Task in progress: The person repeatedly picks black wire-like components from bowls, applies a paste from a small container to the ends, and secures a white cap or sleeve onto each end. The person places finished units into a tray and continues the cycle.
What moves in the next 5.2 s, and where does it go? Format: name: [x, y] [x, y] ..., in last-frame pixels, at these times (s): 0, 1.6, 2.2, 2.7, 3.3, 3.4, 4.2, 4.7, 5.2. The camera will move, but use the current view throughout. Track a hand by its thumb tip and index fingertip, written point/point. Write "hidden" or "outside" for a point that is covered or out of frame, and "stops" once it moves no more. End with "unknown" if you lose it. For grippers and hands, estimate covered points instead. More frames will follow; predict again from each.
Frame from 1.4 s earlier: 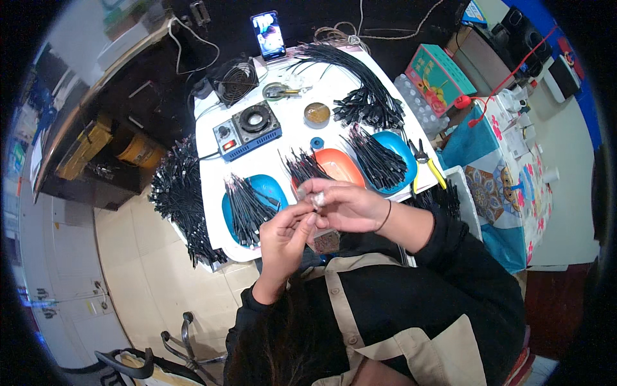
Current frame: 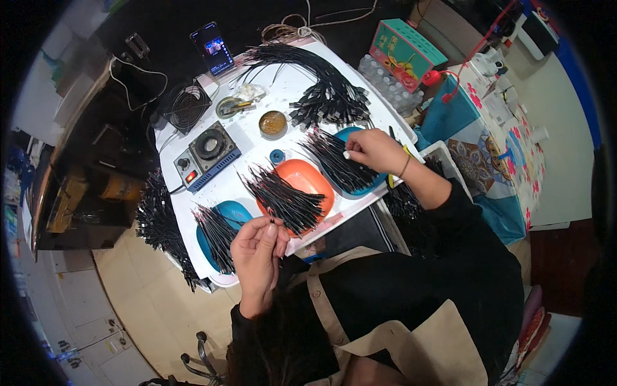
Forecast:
bunch of short black cables: [273, 220] [301, 228] [310, 227] [286, 218] [276, 167] [243, 154] [307, 322] [295, 321] [322, 330]
long black USB cable: hidden hidden hidden [326, 85] [304, 210] [308, 248] [342, 336] hidden hidden
left hand: [271, 226]/[277, 219] [297, 227]/[298, 216] [308, 233]/[316, 223] [284, 225]/[291, 226] [250, 133]/[265, 132] [221, 129]/[236, 127] [302, 327]/[314, 320] [291, 321]/[287, 307] [314, 333]/[326, 326]
right hand: [350, 155]/[353, 151] [310, 220]/[307, 212] [316, 216]/[308, 213] [328, 82]/[332, 80] [327, 231]/[333, 226] [323, 259]/[328, 252] [314, 299]/[299, 290] [310, 322]/[312, 317] [339, 325]/[324, 324]

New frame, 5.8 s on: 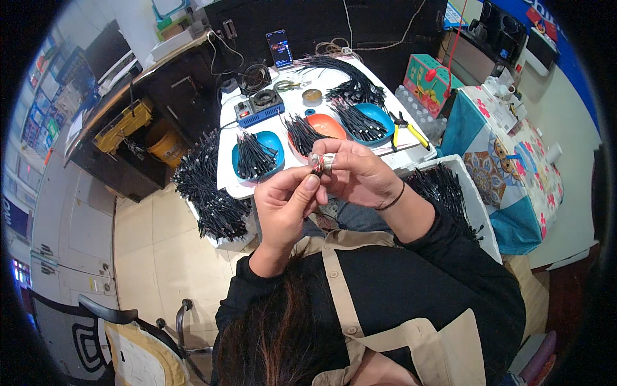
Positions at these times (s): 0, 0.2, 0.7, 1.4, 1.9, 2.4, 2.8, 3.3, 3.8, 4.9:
bunch of short black cables: [317, 172] [318, 172] [320, 176] [324, 178] [320, 175] [316, 189] [327, 196] [332, 189] [330, 198] [313, 214]
left hand: [313, 178]/[322, 174] [314, 178]/[322, 171] [317, 181]/[320, 171] [319, 181]/[326, 176] [317, 177]/[323, 176] [315, 191]/[322, 193] [323, 198]/[329, 201] [323, 202]/[329, 189] [323, 205]/[325, 198] [306, 215]/[312, 209]
right hand: [330, 158]/[318, 159] [332, 161]/[318, 163] [330, 168]/[321, 164] [326, 165]/[313, 161] [328, 148]/[324, 157] [355, 145]/[357, 149] [344, 194]/[336, 180] [342, 191]/[339, 189] [345, 194]/[340, 185] [343, 186]/[338, 175]

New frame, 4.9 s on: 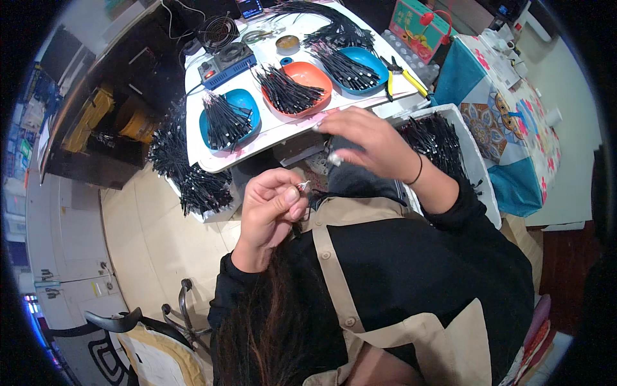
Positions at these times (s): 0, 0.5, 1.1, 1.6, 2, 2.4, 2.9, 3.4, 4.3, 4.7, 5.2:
bunch of short black cables: [301, 188] [319, 188] [311, 174] [285, 126] [278, 87] [286, 72] [251, 78] [250, 97] [238, 90] [203, 107] [201, 108]
left hand: [292, 191]/[300, 181] [308, 185]/[313, 178] [306, 174]/[311, 168] [270, 128]/[284, 119] [272, 92]/[280, 87] [279, 74]/[286, 74] [276, 37]/[276, 36] [279, 52]/[280, 49] [259, 46]/[257, 46] [220, 63]/[220, 60] [218, 61]/[219, 62]
right hand: [335, 148]/[329, 136] [326, 178]/[323, 181] [328, 171]/[327, 161] [304, 120]/[298, 104] [300, 82]/[291, 70] [298, 69]/[291, 61] [322, 73]/[314, 66] [328, 89]/[317, 86] [328, 96]/[319, 93] [321, 98]/[313, 94] [322, 102]/[313, 97]

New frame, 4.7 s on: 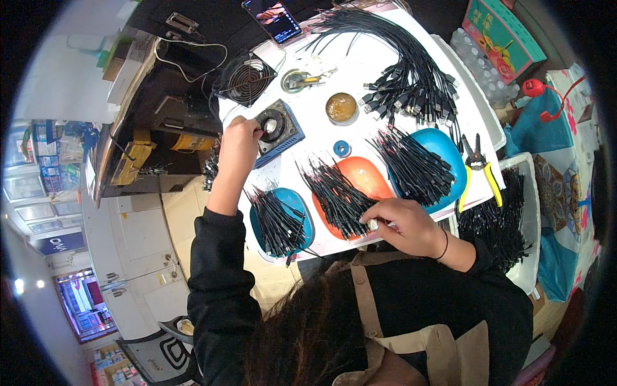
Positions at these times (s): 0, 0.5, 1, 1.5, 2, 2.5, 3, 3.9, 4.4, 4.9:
bunch of short black cables: [251, 198] [248, 195] [243, 204] [385, 239] [548, 222] hidden hidden hidden hidden hidden
short black cable: hidden hidden hidden hidden hidden hidden [265, 231] [309, 255] [324, 265] [328, 258]
left hand: [258, 133]/[257, 127] [256, 126]/[257, 126] [255, 126]/[251, 121] [391, 248]/[399, 233] [382, 269]/[389, 253] [277, 218]/[275, 220] [259, 223]/[259, 224] [302, 260]/[313, 252] [320, 266]/[329, 260] [322, 259]/[328, 254]
right hand: [378, 225]/[369, 219] [378, 227]/[369, 221] [382, 223]/[373, 217] [369, 280]/[365, 277] [538, 230]/[535, 233] [529, 185]/[530, 182] [318, 237]/[311, 234] [338, 254]/[322, 248] [331, 253]/[329, 245] [334, 252]/[330, 240]

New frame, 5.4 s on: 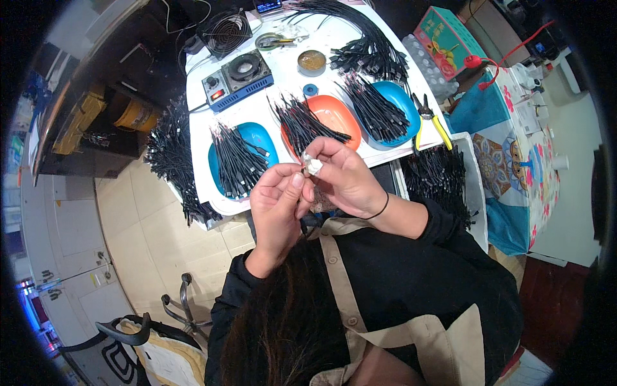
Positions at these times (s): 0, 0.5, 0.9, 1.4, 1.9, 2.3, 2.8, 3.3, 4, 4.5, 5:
short black cable: [306, 175] [282, 193] [289, 186] [290, 160] [279, 159] [285, 169] [286, 140] [298, 172] [313, 154] [330, 163] [327, 149]
short black cable: hidden hidden hidden [313, 122] [311, 117] [317, 102] [312, 101] [312, 169] [318, 156] hidden hidden
left hand: [297, 175]/[305, 169] [294, 175]/[288, 169] [299, 174]/[297, 171] [287, 159]/[290, 156] [276, 160]/[281, 156] [275, 147]/[279, 142] [271, 117]/[278, 112] [297, 139]/[301, 129] [310, 154]/[317, 149] [327, 164]/[334, 160] [326, 150]/[333, 147]
right hand: [313, 164]/[306, 155] [312, 162]/[309, 155] [307, 173]/[310, 165] [319, 121]/[319, 115] [316, 117]/[320, 115] [320, 97]/[323, 90] [317, 98]/[317, 89] [312, 148]/[300, 142] [330, 140]/[319, 134] [339, 148]/[328, 148] [378, 98]/[378, 97]

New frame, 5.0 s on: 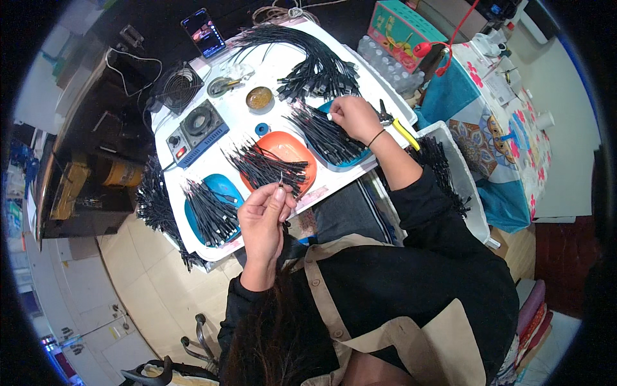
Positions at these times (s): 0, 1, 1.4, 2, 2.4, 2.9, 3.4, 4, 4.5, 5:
short black cable: [281, 188] [272, 196] [275, 201] [287, 214] [291, 211] [266, 187] [258, 161] [289, 286] [304, 288] [307, 268]
short black cable: [328, 118] [280, 205] hidden hidden hidden hidden hidden hidden hidden hidden
long black USB cable: hidden hidden hidden hidden hidden [327, 66] [312, 189] [288, 246] [316, 269] [330, 311]
left hand: [280, 190]/[287, 185] [268, 194]/[271, 182] [273, 200]/[274, 191] [283, 213]/[294, 213] [287, 214]/[295, 208] [266, 190]/[274, 188] [235, 127]/[250, 128] [283, 292]/[296, 288] [297, 291]/[310, 287] [309, 271]/[310, 255]
right hand: [334, 116]/[334, 115] [296, 193]/[293, 185] [284, 194]/[283, 184] [297, 204]/[282, 197] [294, 199]/[280, 197] [329, 64]/[335, 62] [315, 203]/[323, 198] [321, 218]/[300, 206] [335, 258]/[327, 244] [325, 269]/[323, 264]

